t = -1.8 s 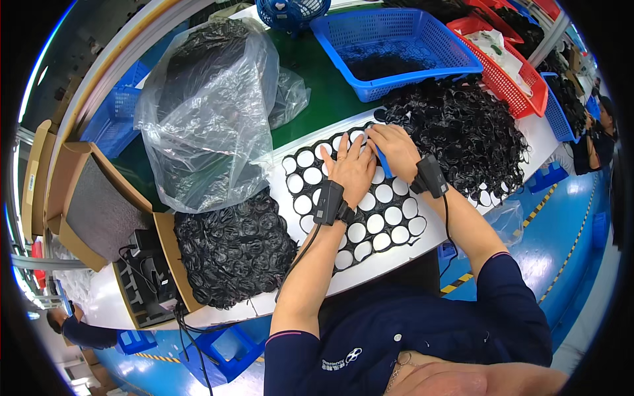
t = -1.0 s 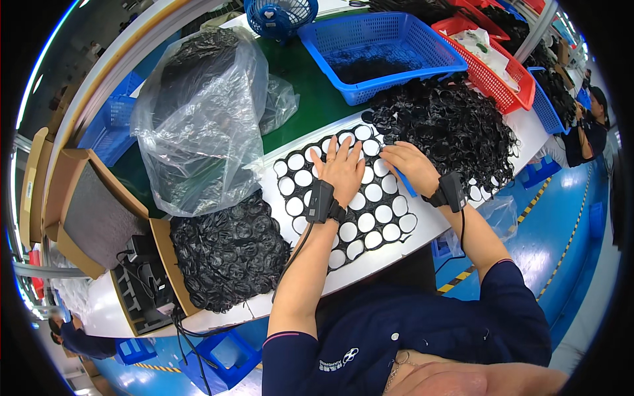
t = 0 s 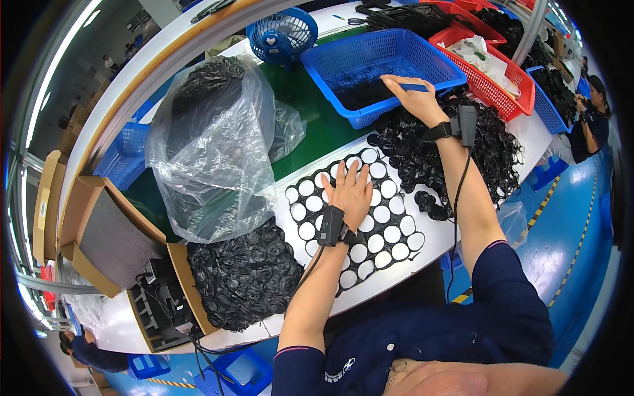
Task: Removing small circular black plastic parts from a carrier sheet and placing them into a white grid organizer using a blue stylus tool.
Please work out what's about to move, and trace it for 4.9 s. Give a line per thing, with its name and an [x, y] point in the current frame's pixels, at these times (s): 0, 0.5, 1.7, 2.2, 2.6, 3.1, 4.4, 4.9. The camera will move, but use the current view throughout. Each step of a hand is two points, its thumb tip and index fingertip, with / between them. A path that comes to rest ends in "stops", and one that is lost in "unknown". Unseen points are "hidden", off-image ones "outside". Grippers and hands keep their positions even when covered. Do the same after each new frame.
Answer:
blue stylus tool: [410, 87] [422, 99] [481, 156] [595, 233] [539, 162] [543, 183] hidden hidden
left hand: [368, 182]/[364, 166] [364, 183]/[362, 166] [334, 320]/[339, 313] [339, 363]/[340, 362] [337, 365]/[337, 365] [338, 368]/[338, 368] [343, 379]/[341, 377] [317, 374]/[318, 372]
right hand: [385, 85]/[381, 80] [390, 89]/[388, 83] [458, 150]/[443, 153] [584, 220]/[575, 217] [515, 164]/[503, 161] [524, 184]/[514, 189] unknown

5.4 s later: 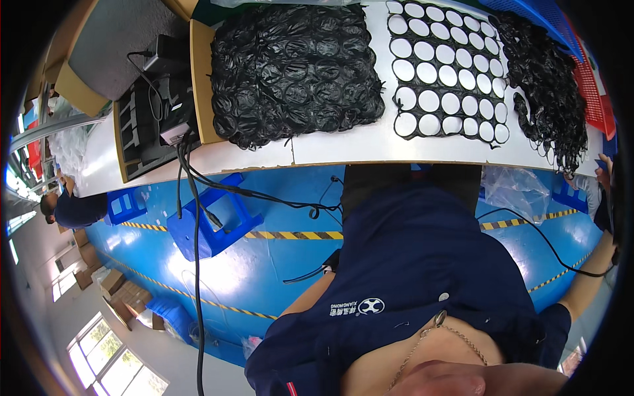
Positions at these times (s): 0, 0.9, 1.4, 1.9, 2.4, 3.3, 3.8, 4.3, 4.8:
blue stylus tool: [604, 167] [564, 161] [573, 156] [568, 149] [584, 120] [508, 160] [512, 164] [502, 171] [501, 171]
left hand: [348, 261]/[351, 257] [346, 253]/[344, 244] [316, 198]/[315, 190] [308, 202]/[307, 195] [323, 208]/[319, 216] [445, 144]/[453, 129] [445, 151]/[456, 140] [458, 158]/[470, 142] [458, 157]/[469, 143]
right hand: [607, 162]/[600, 155] [549, 150]/[536, 150] [559, 144]/[546, 143] [554, 138]/[541, 139] [575, 109]/[564, 106] [491, 137]/[488, 127] [500, 140]/[499, 130] [484, 151]/[484, 142] [483, 152]/[483, 143]

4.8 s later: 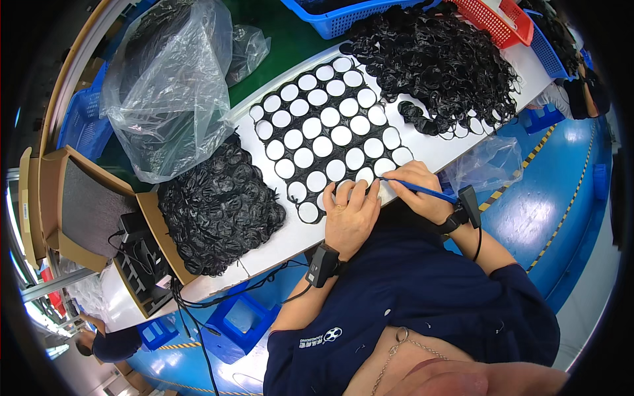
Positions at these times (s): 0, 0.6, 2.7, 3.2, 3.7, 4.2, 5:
blue stylus tool: [420, 189] [418, 165] [436, 127] [396, 148] [387, 120] [378, 128] [370, 93]
left hand: [375, 202]/[377, 185] [376, 190]/[371, 169] [377, 191]/[374, 171] [369, 170]/[358, 145] [357, 147]/[346, 124] [356, 149]/[345, 126] [342, 126]/[332, 104]
right hand: [393, 184]/[389, 177] [393, 157]/[386, 147] [408, 109]/[403, 99] [370, 143]/[364, 132] [361, 117]/[354, 112] [356, 123]/[350, 114] [345, 93]/[338, 91]

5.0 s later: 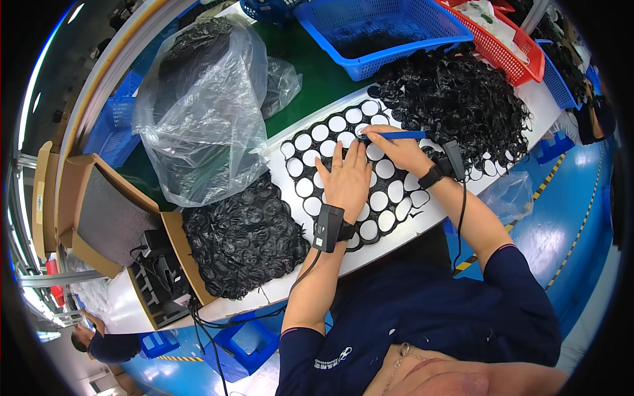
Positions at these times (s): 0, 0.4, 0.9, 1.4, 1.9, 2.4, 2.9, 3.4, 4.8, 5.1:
blue stylus tool: [394, 136] [392, 140] [402, 101] [381, 120] [372, 141] [388, 114] [369, 124] [363, 138] [373, 162] [405, 138]
left hand: [366, 166]/[358, 145] [367, 166]/[359, 145] [366, 162]/[358, 142] [359, 148]/[350, 129] unknown
right hand: [372, 135]/[365, 132] [369, 140]/[364, 134] [385, 90]/[383, 83] [359, 121]/[354, 119] [355, 128]/[352, 119] [361, 112]/[353, 109] [344, 128]/[340, 125] [344, 121]/[341, 109] [357, 143]/[350, 130] [383, 122]/[380, 111]

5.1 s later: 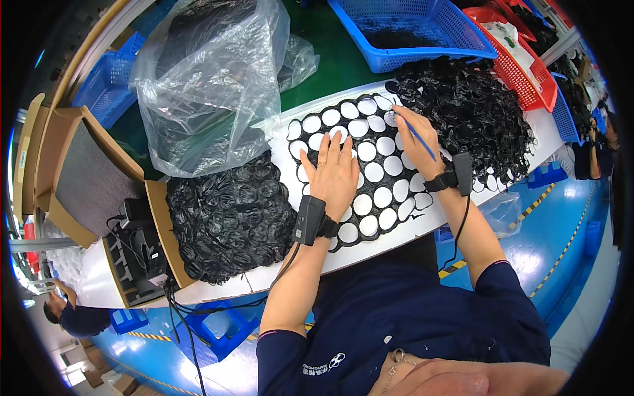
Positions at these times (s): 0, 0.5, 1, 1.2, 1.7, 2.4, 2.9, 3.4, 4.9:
blue stylus tool: [418, 139] [412, 163] [401, 165] [401, 167] [423, 133] [410, 189] [423, 165] [424, 213] [419, 221]
left hand: [351, 160]/[347, 141] [348, 164]/[345, 145] [359, 185]/[358, 166] [359, 186]/[358, 166] [359, 185]/[359, 164] [366, 206]/[366, 186] [365, 205]/[367, 186] [369, 226]/[372, 209] [369, 229]/[373, 211]
right hand: [399, 119]/[398, 107] [386, 155]/[378, 148] [375, 163]/[369, 155] [374, 164]/[368, 156] [408, 114]/[405, 104] [384, 186]/[377, 177] [406, 144]/[406, 129] [395, 207]/[387, 198] [390, 214]/[382, 204]

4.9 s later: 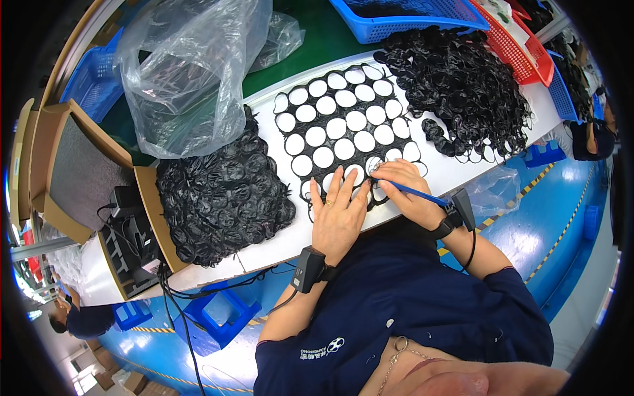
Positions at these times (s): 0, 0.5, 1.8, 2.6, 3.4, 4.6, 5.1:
blue stylus tool: [414, 192] [423, 161] [420, 210] [411, 225] [407, 211] [399, 192] [394, 193]
left hand: [362, 202]/[366, 183] [363, 203]/[367, 183] [364, 218]/[372, 203] [365, 218]/[372, 203] [349, 225]/[356, 210] [355, 214]/[353, 197] [355, 214]/[353, 197]
right hand: [383, 186]/[375, 175] [407, 138]/[405, 122] [389, 204]/[382, 195] [394, 192]/[387, 179] [376, 210]/[368, 200] [370, 189]/[361, 180] [365, 191]/[357, 183]

